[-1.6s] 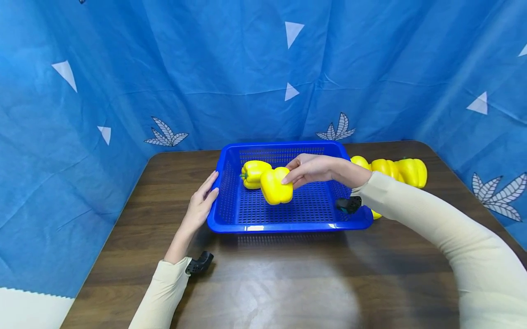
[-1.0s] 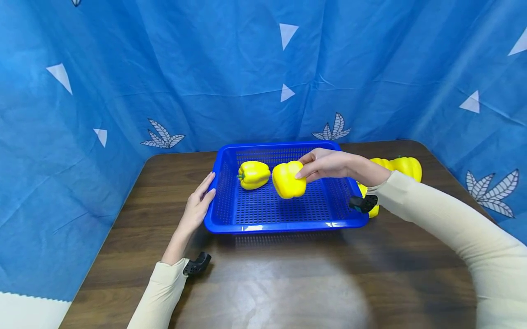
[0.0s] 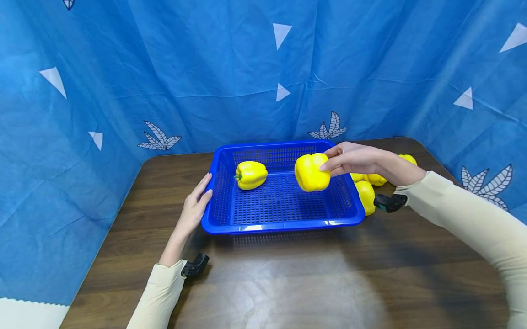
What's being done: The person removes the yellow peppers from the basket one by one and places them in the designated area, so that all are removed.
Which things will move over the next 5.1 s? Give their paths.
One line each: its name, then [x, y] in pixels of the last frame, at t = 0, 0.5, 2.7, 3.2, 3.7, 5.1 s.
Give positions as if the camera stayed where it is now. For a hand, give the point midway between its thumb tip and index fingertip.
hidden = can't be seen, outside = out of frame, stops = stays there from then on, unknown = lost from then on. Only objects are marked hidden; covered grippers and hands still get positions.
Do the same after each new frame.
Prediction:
yellow bell pepper: [312, 172] [327, 167] hidden hidden hidden [387, 196]
right hand: [318, 167] [334, 162] unknown

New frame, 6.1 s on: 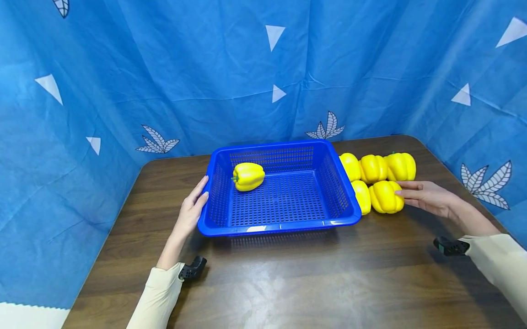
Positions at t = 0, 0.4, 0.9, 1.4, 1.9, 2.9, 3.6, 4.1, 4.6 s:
right hand: [400, 188] [398, 189] [398, 189] [400, 181] [389, 154] [323, 133] [296, 137] [282, 147] [272, 155]

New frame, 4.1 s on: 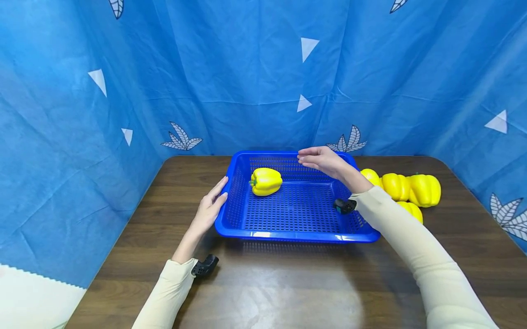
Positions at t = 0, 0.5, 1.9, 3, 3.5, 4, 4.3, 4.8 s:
yellow bell pepper: [267, 181] [267, 181] [264, 182] [263, 181] [270, 177] [279, 175] [282, 176] [291, 166]
right hand: [302, 155] [290, 162] [265, 179] [263, 178] [270, 174] [279, 172] [283, 172] [293, 163]

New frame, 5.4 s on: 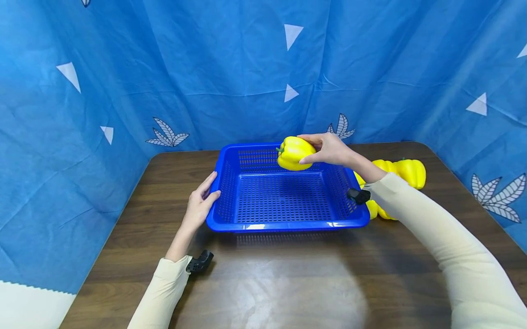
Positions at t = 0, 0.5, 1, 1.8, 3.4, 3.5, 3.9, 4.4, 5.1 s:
yellow bell pepper: [296, 154] [308, 146] [320, 142] [348, 145] hidden [424, 173] [433, 182] [433, 191] [428, 203]
right hand: [299, 148] [312, 140] [326, 136] [356, 138] unknown

